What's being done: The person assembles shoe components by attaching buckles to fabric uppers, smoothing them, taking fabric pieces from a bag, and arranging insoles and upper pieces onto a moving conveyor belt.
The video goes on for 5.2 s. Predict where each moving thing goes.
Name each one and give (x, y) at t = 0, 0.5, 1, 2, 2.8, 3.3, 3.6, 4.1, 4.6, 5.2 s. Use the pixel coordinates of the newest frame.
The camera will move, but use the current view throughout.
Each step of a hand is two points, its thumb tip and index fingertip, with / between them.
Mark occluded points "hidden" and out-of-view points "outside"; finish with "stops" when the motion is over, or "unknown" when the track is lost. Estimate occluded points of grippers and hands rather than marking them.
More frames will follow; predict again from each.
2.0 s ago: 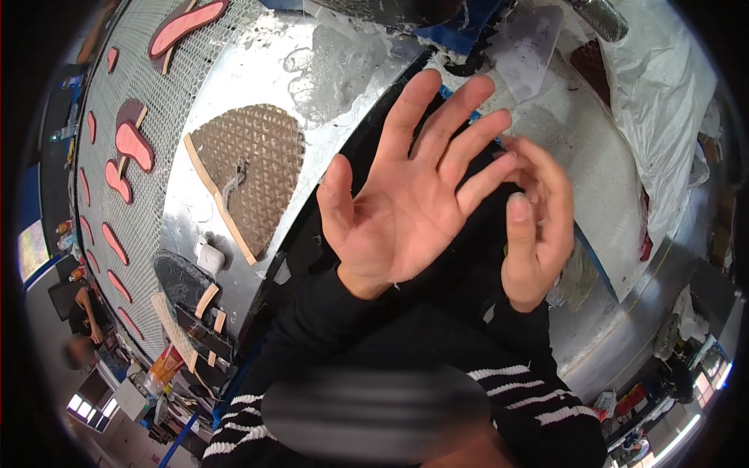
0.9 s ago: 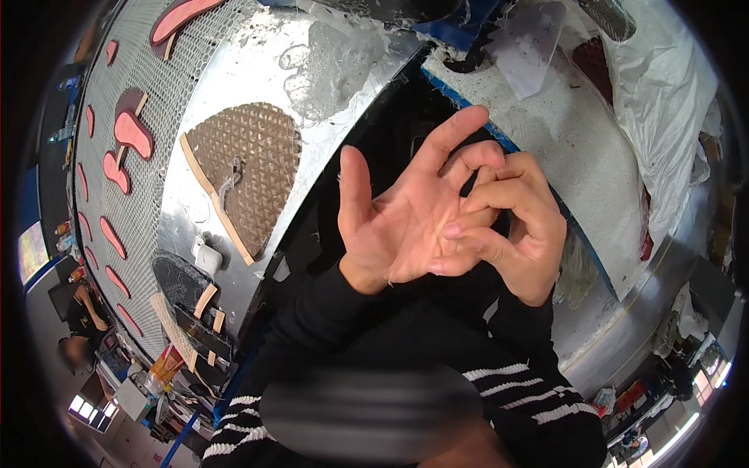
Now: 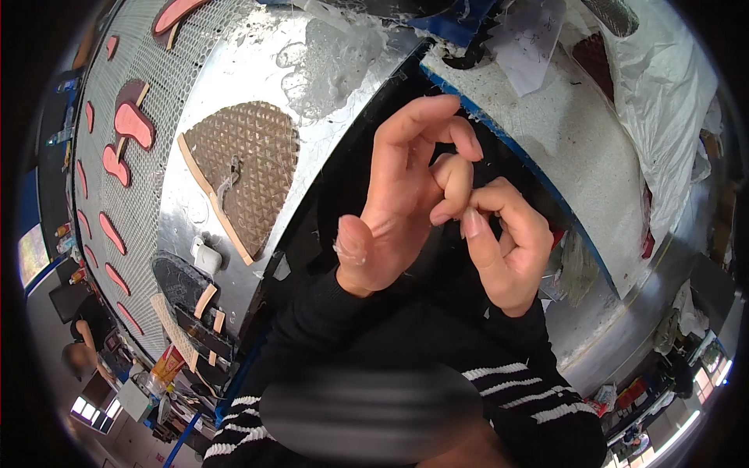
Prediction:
left hand: (296, 246)/(439, 92) (324, 306)/(450, 108) (282, 251)/(428, 92) (298, 187)/(423, 76) (253, 185)/(350, 64) (288, 276)/(376, 80) (346, 301)/(406, 91) (348, 279)/(405, 92) (284, 207)/(372, 71) (264, 153)/(354, 63)
right hand: (464, 215)/(467, 213) (464, 212)/(468, 213) (470, 211)/(466, 210) (473, 198)/(487, 180) (456, 200)/(466, 185) (440, 192)/(448, 173) (443, 185)/(449, 174) (439, 188)/(444, 181) (437, 197)/(440, 186) (431, 208)/(435, 197)

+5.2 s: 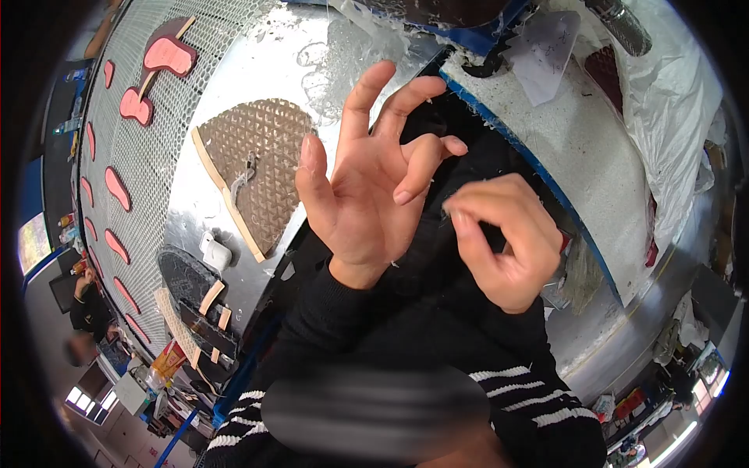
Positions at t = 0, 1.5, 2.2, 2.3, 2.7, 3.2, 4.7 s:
burgundy woven shoe upper with gold buckle: (603, 73) (604, 72) (684, 159) (624, 193) (487, 279) (610, 288) (556, 250)
left hand: (292, 143)/(386, 60) (432, 145)/(452, 162) (481, 207)/(493, 162) (514, 259)/(515, 149) (462, 248)/(478, 235) (479, 226)/(500, 220) (418, 75)/(442, 114)
right hand: (455, 210)/(462, 198) (612, 127)/(617, 98) (652, 188)/(654, 189) (576, 222)/(592, 210) (518, 258)/(574, 201) (594, 264)/(572, 236) (585, 292)/(601, 183)

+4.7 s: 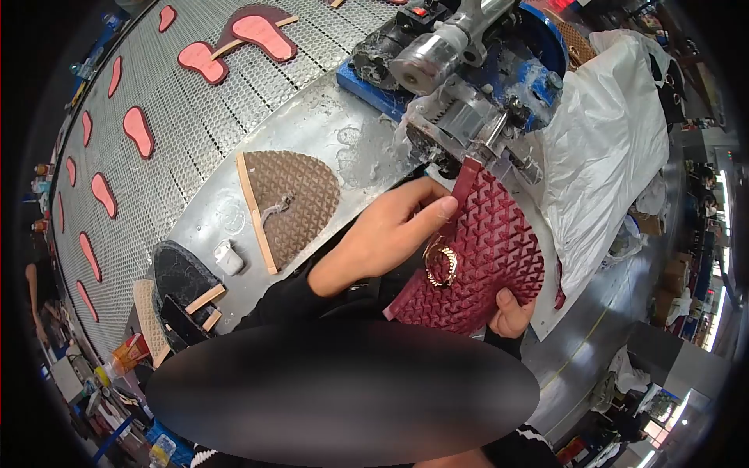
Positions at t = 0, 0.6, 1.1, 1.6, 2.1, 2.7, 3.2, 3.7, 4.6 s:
burgundy woven shoe upper with gold buckle: (477, 257) (490, 267) (479, 273) (478, 248) (465, 245) (386, 196) (415, 189) (339, 149) (247, 37)
pink insole with dark red rim: (202, 62) (202, 62) (202, 62) (202, 62) (202, 62) (202, 62) (202, 62) (202, 62) (234, 24)
left hand: (448, 206)/(445, 214) outside (532, 54)/(519, 51) (448, 213)/(447, 241) (435, 182)/(449, 209) (338, 189)/(362, 181) (399, 244)/(447, 241) (308, 211)/(360, 180) (258, 47)/(241, 42)
right hand: (497, 297)/(511, 248) (508, 319)/(516, 282) (502, 314)/(502, 310) (507, 289)/(502, 268) (503, 278)/(501, 254) (462, 197)/(458, 218) (484, 217)/(482, 209) (481, 210)/(470, 217) (488, 211)/(478, 217)

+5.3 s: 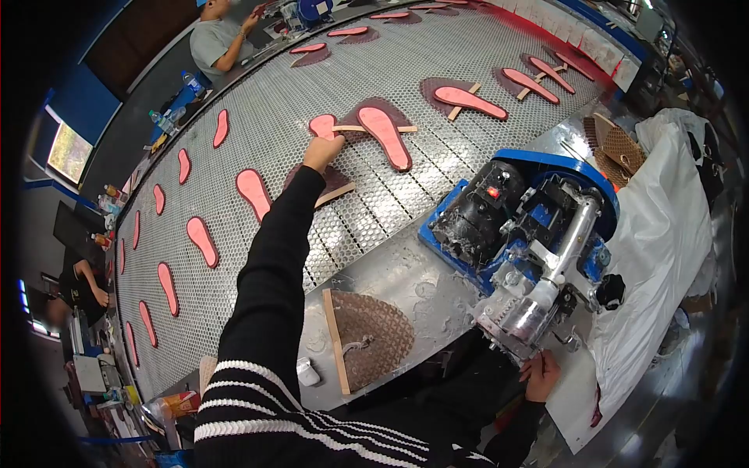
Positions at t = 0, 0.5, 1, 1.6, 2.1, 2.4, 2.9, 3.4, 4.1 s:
burgundy shoe upper with tan edge: (374, 115) (374, 115) (374, 115) (345, 112) (351, 145) (351, 145) (351, 145) (351, 145) (370, 117)
pink insole with dark red rim: (324, 129) (325, 130) (314, 104) (311, 101) (284, 147) (320, 218) (326, 201) (382, 197) (382, 197)
left hand: (341, 139)/(329, 151) (333, 143)/(335, 144) (306, 134)/(313, 134) (312, 130)/(313, 122) (295, 194)/(297, 186) (344, 242)/(350, 231) (340, 232)/(349, 226) (334, 219)/(345, 219) (392, 140)/(384, 141)

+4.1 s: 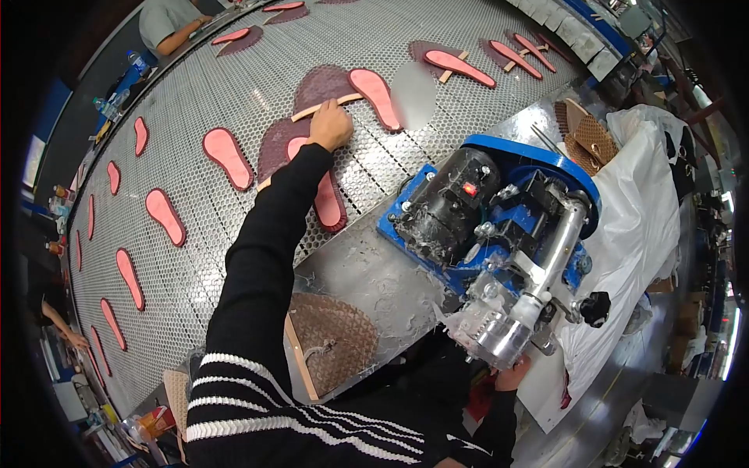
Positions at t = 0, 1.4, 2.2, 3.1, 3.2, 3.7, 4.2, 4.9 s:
burgundy woven shoe upper with gold buckle: hidden hidden (592, 352) (495, 444) (492, 440) (485, 415) stops
burgundy shoe upper with tan edge: (324, 91) (411, 114) stops
white plastic bag: (626, 222) (624, 313) (621, 346) stops
left hand: (348, 117)/(339, 117) (347, 375)/(356, 324) (370, 398)/(384, 358) (498, 408)/(514, 408) (494, 416)/(507, 410) (498, 380)/(487, 395) (487, 374)/(475, 392) (492, 378)/(464, 390)
right hand: (507, 351)/(502, 356) (582, 326)/(593, 320) (567, 345)/(592, 324) outside/(515, 467) outside/(519, 454) (520, 426)/(522, 416) (526, 419)/(524, 410) (523, 424)/(518, 420)

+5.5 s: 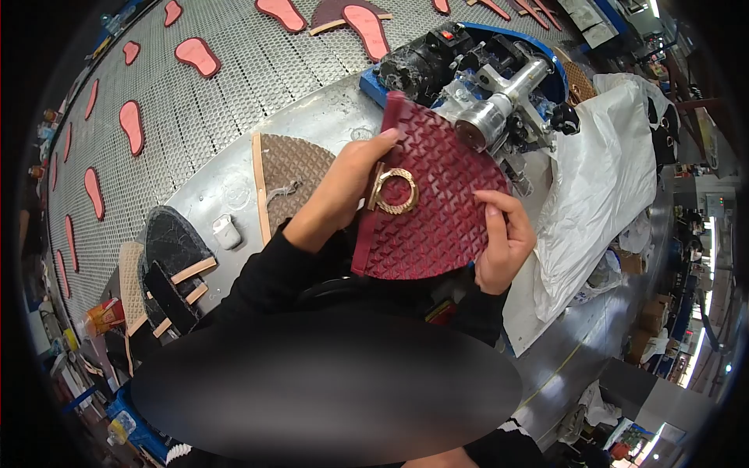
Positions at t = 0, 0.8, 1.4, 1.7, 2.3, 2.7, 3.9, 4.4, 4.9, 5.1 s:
burgundy woven shoe upper with gold buckle: (424, 197) (419, 181) (346, 121) (130, 60) (282, 34) (312, 28) stops
burgundy woven shoe upper with gold buckle: hidden hidden hidden hidden hidden hidden hidden (579, 220) (541, 264) (523, 278)
pink insole with dark red rim: (281, 13) (281, 13) (281, 13) (281, 13) (281, 13) outside (339, 49) stops
white plastic bag: (603, 181) (603, 181) (603, 181) (603, 181) (603, 181) (603, 181) (602, 212) (607, 189) stops
left hand: (393, 133)/(411, 153) (395, 222)/(443, 250) (307, 147)/(352, 138) (123, 75)/(137, 47) (310, 39)/(302, 37) (329, 7)/outside (354, 106)/(345, 57) (355, 148)/(348, 104) (409, 220)/(423, 202) (470, 276)/(486, 232)
right hand: (495, 206)/(484, 196) (495, 218)/(487, 209) (477, 222)/(470, 213) (477, 221)/(470, 214) (479, 224)/(472, 216) (479, 222)/(472, 217) (547, 225)/(559, 214) (564, 220)/(580, 213) (580, 290)/(583, 269) (560, 309)/(566, 289)

